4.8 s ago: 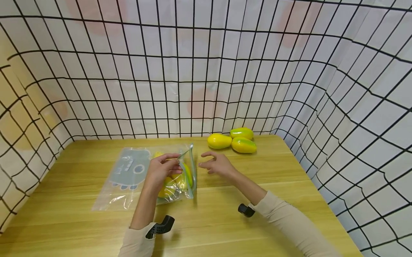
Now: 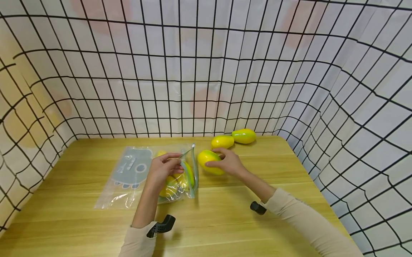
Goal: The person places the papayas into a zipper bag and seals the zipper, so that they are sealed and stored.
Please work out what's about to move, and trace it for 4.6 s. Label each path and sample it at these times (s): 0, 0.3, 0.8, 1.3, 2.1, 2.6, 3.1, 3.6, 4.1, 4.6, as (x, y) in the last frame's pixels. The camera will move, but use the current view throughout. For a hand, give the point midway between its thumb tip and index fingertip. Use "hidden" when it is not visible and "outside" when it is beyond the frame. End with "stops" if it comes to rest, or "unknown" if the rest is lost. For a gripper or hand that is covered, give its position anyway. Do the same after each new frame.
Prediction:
yellow-green papaya: (210, 162) (204, 166) (199, 167) (197, 168) (193, 167) (192, 165) (188, 162) (182, 158) (178, 156) (179, 156)
right hand: (212, 156) (205, 159) (201, 160) (200, 162) (197, 164) (196, 162) (195, 163) (193, 161) stops

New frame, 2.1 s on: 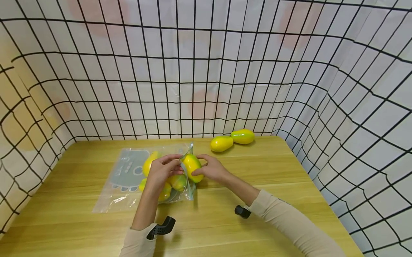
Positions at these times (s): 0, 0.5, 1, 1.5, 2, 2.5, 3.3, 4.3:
yellow-green papaya: (192, 168) (191, 166) (187, 163) (181, 159) (177, 157) stops
right hand: (196, 164) (195, 163) (194, 164) (192, 162) (190, 161) (191, 161) (203, 155) (223, 139)

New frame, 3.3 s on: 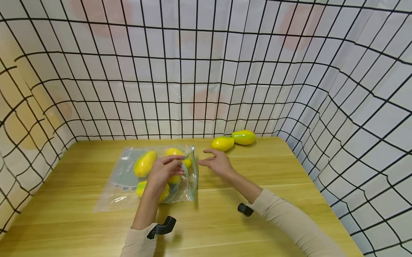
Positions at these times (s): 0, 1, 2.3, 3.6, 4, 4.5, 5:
right hand: (204, 156) (224, 139) (222, 142) (220, 143) stops

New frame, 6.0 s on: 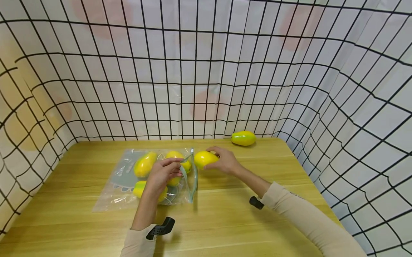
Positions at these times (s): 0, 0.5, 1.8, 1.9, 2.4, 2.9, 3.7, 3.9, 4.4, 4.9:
yellow papaya: (207, 160) (202, 170) (193, 183) (194, 183) (192, 184) (192, 184) (187, 186) (185, 187) (180, 189) (177, 190)
right hand: (208, 159) (203, 169) (196, 180) (196, 180) (201, 182) (203, 183) (200, 183) (198, 183) (194, 182) (192, 184)

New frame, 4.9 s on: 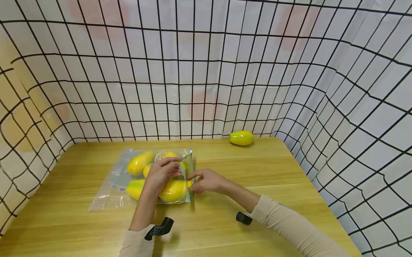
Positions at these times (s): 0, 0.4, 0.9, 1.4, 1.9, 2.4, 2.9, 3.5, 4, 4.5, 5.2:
right hand: (191, 184) (190, 184) (189, 186) (188, 187) (198, 174) (218, 151) (235, 136) (245, 130) (247, 133) (246, 135) (246, 137)

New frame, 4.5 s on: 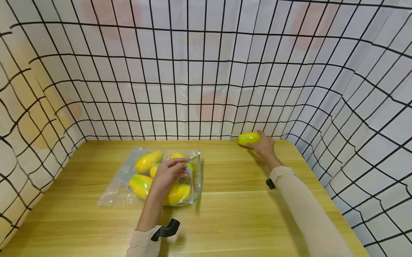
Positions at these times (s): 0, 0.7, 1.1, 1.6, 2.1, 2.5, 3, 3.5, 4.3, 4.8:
yellow-green papaya: (250, 140) (249, 141) (249, 140) (249, 141) (251, 142) (250, 143) (244, 146) (229, 154) (216, 168) (207, 172)
right hand: (255, 137) (255, 139) (255, 139) (254, 140) (255, 141) (255, 142) (249, 146) (235, 153) (221, 166) (213, 170)

